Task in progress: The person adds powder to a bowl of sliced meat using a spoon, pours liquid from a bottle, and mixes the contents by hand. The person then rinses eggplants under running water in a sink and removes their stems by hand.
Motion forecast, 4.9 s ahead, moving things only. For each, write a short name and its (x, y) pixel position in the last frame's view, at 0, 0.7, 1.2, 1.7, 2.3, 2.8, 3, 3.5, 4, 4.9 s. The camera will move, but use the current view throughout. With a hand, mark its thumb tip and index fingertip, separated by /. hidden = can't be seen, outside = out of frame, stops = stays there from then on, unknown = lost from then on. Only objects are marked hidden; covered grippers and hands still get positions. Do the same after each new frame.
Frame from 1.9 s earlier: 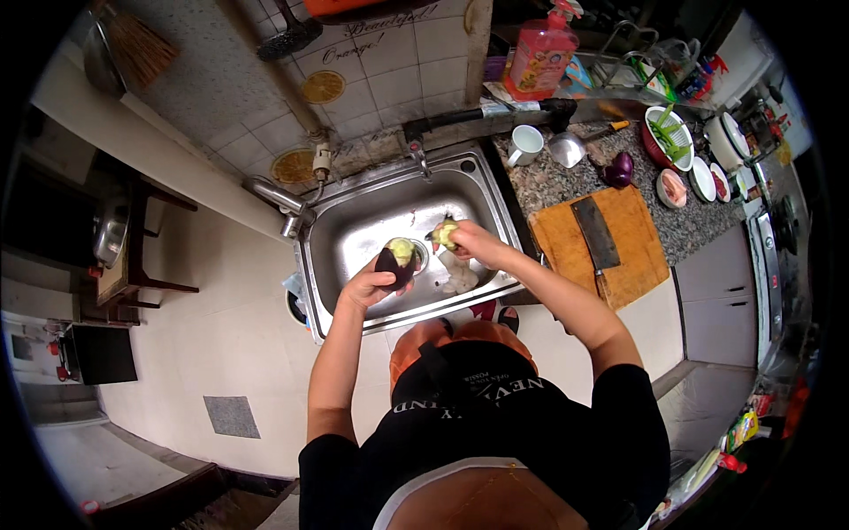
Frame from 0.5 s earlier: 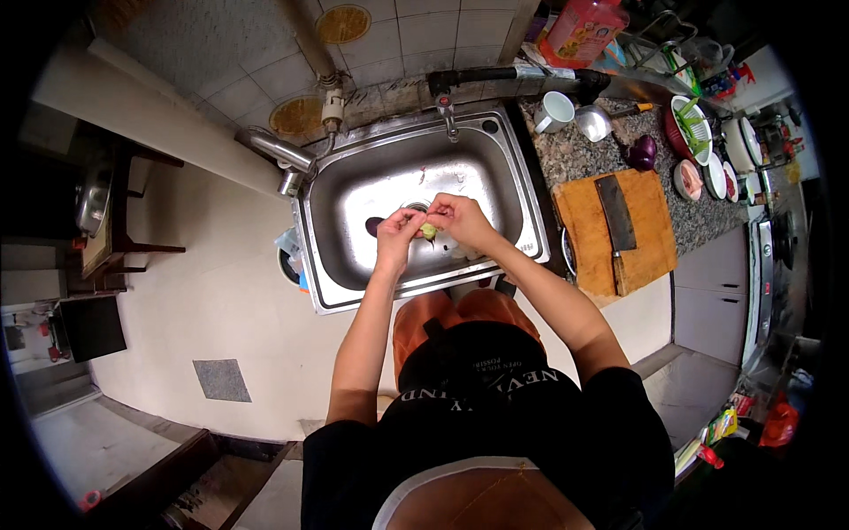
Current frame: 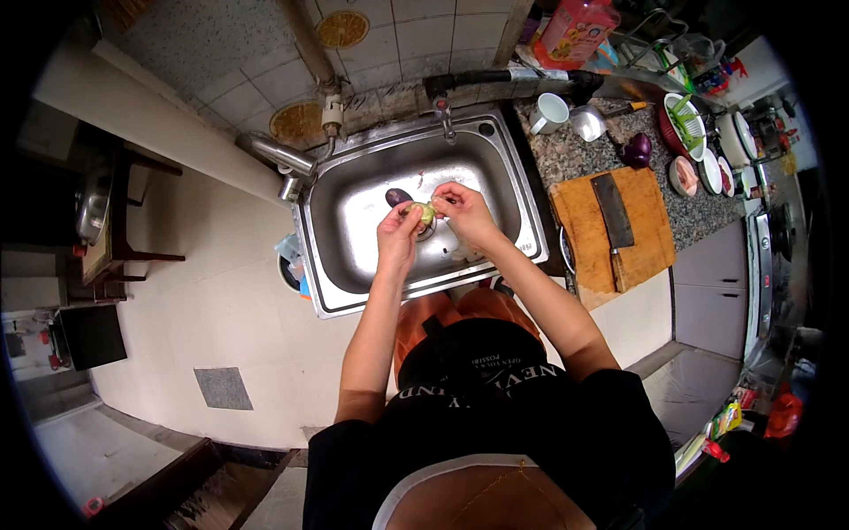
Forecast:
green eggplant stem cap: (424, 213) (438, 216) (442, 229) (448, 244) (424, 212) (379, 188) (384, 189) (385, 196) (418, 210) (425, 223)
left hand: (413, 209)/(410, 203) (429, 209)/(433, 203) (447, 220)/(447, 215) (456, 234)/(454, 231) (413, 196)/(420, 194) (362, 178)/(369, 176) (364, 175)/(371, 176) (371, 184)/(377, 186) (410, 196)/(419, 203) (426, 220)/(430, 228)
right hand: (438, 200)/(438, 197) (456, 205)/(453, 199) (453, 208)/(444, 206) (468, 222)/(461, 217) (444, 199)/(445, 195) (464, 170)/(466, 168) (448, 175)/(447, 179) (427, 184)/(434, 190) (427, 186)/(427, 183) (432, 202)/(430, 202)

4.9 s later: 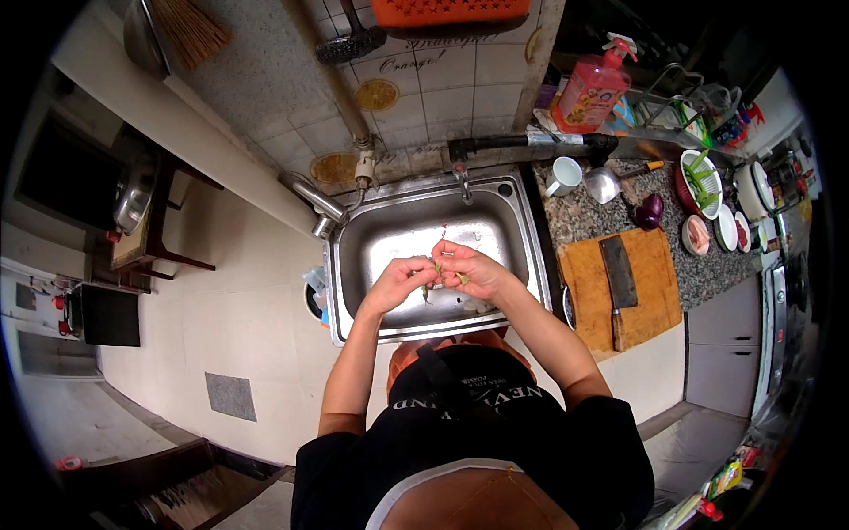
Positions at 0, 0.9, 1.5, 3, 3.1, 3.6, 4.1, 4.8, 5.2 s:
green eggplant stem cap: (432, 274) (417, 268) (416, 268) (394, 278) (390, 276) (392, 268) (397, 261) (385, 293) (395, 302)
left hand: (434, 272)/(437, 279) (403, 251)/(408, 251) (411, 255)/(412, 254) (396, 263)/(399, 261) (397, 264)/(400, 262) (394, 257)/(398, 256) (385, 251)/(389, 250) (380, 282)/(383, 281) (392, 288)/(395, 291)
right hand: (440, 257)/(439, 256) (442, 278)/(439, 278) (455, 261)/(455, 265) (403, 259)/(404, 255) (404, 258)/(404, 255) (409, 257)/(412, 254) (421, 254)/(424, 255) (468, 283)/(460, 289) (449, 292)/(454, 299)

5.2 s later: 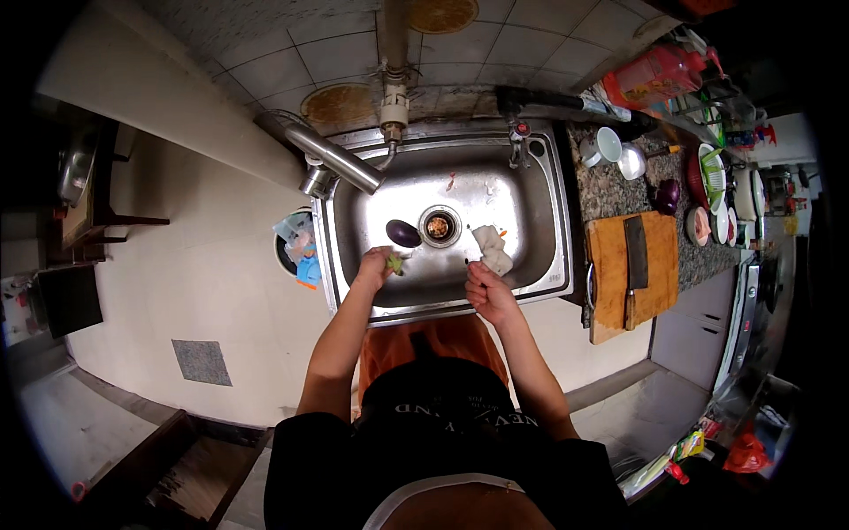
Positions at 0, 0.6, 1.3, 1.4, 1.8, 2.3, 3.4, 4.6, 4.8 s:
purple eggplant: (670, 192) (670, 192) (670, 192) (670, 192) (671, 193) (550, 254) (470, 277) (480, 277) (479, 271)
green eggplant stem cap: (395, 264) (377, 263) stops
green eggplant stem cap: hidden hidden hidden hidden hidden (557, 240) (486, 262) (508, 255) (509, 243)
left hand: (390, 247)/(393, 249) (403, 245)/(408, 221) (442, 272)/(445, 269) (447, 273)/(447, 269) (501, 266)/(501, 261) (560, 275)/(532, 232) (470, 282)/(463, 260) (497, 289)/(475, 253) (494, 279)/(472, 246)
right hand: (475, 266)/(482, 273) (491, 279)/(486, 281) (635, 226)/(647, 218) (650, 210)/(658, 202) (655, 210)/(665, 207) (556, 264)/(556, 234) (485, 273)/(477, 253) (507, 262)/(492, 261) (503, 254)/(492, 256)

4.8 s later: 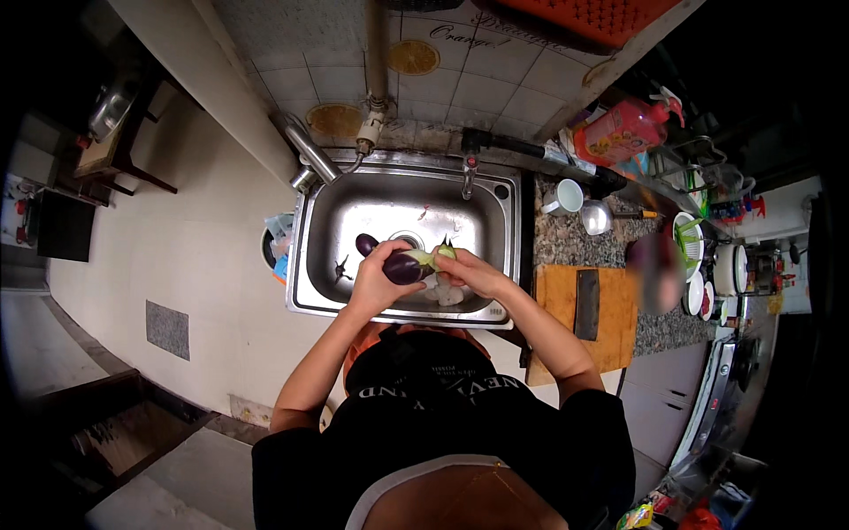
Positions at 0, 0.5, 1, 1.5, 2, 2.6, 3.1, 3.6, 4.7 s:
purple eggplant: (405, 266) (412, 265) (404, 257) (376, 257) hidden hidden hidden hidden (376, 250)
green eggplant stem cap: (443, 256) (436, 254) (436, 251) (468, 238) (436, 254) (425, 254) (377, 237) (407, 243) (411, 260)
left hand: (423, 284)/(409, 250) (421, 281)/(410, 250) (418, 279)/(410, 246) (364, 256)/(390, 247) (385, 291)/(375, 270) (416, 255)/(418, 249) (376, 243)/(376, 229) (406, 238)/(413, 231) (412, 247)/(419, 244)
right hand: (436, 264)/(428, 266) (428, 271)/(428, 257) (430, 261)/(426, 253) (458, 240)/(462, 239) (428, 254)/(430, 253) (428, 250)/(427, 245) (490, 232)/(488, 225) (429, 250)/(427, 241) (424, 247)/(424, 240)

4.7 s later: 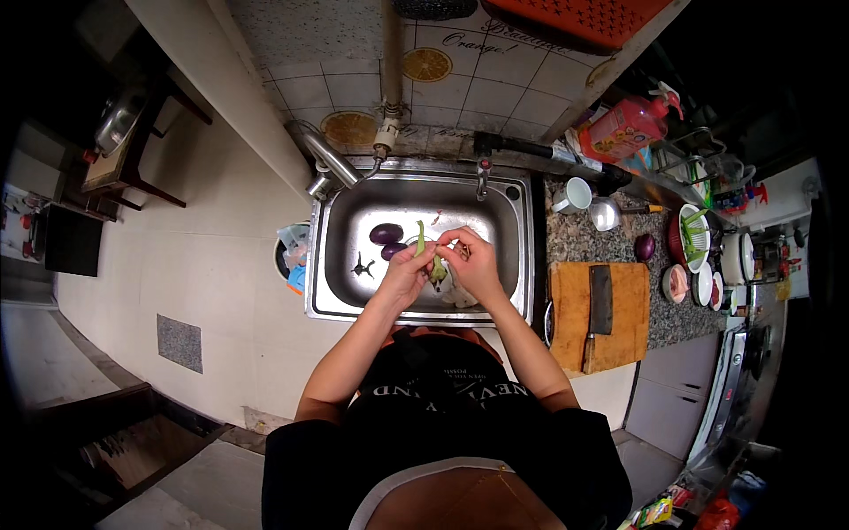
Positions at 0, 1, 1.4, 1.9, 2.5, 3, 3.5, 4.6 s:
green eggplant stem cap: (431, 261) (437, 265) (439, 277) (442, 280) (435, 266) (437, 279) (427, 258) (424, 258)
left hand: (431, 248)/(438, 246) (443, 260)/(449, 257) (443, 277)/(453, 273) (445, 284)/(455, 282) (444, 269)/(448, 264) (442, 285)/(451, 280) (440, 264)/(440, 258) (410, 238)/(418, 237)
right hand: (444, 248)/(444, 241) (453, 256)/(450, 255) (453, 275)/(450, 273) (453, 283)/(451, 282) (453, 264)/(452, 261) (451, 284)/(448, 281) (453, 262)/(455, 254) (452, 276)/(456, 272)

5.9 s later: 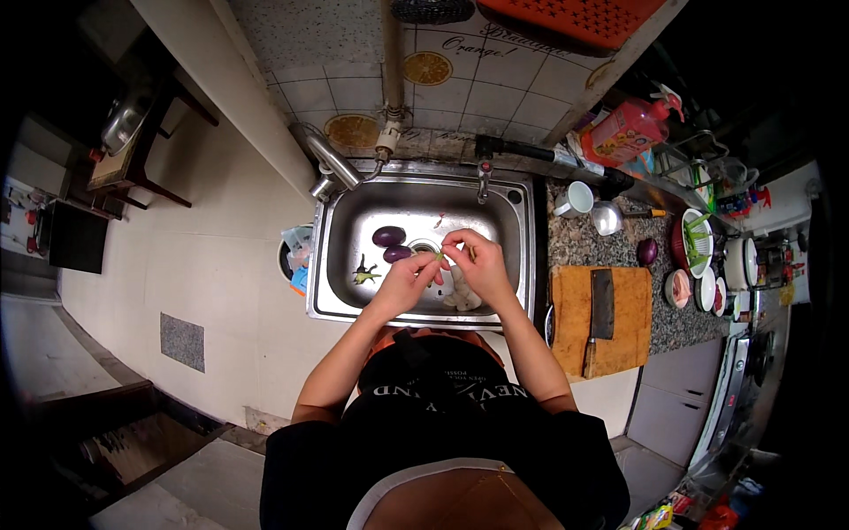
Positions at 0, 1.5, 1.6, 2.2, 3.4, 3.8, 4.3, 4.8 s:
green eggplant stem cap: (439, 257) (440, 275) (437, 276) (391, 258) (392, 272) stops
left hand: (436, 265)/(444, 271) (440, 262)/(448, 263) (438, 260)/(446, 261) (371, 250)/(377, 250) (316, 337)/(320, 332) (337, 296)/(342, 294) (414, 262)/(419, 259) (416, 292)/(423, 292)
right hand: (447, 249)/(446, 242) (451, 258)/(448, 251) (450, 258)/(446, 252) (485, 249)/(484, 251) (287, 209)/(282, 222) (367, 244)/(362, 251) (609, 257)/(608, 256) (639, 254)/(655, 258)

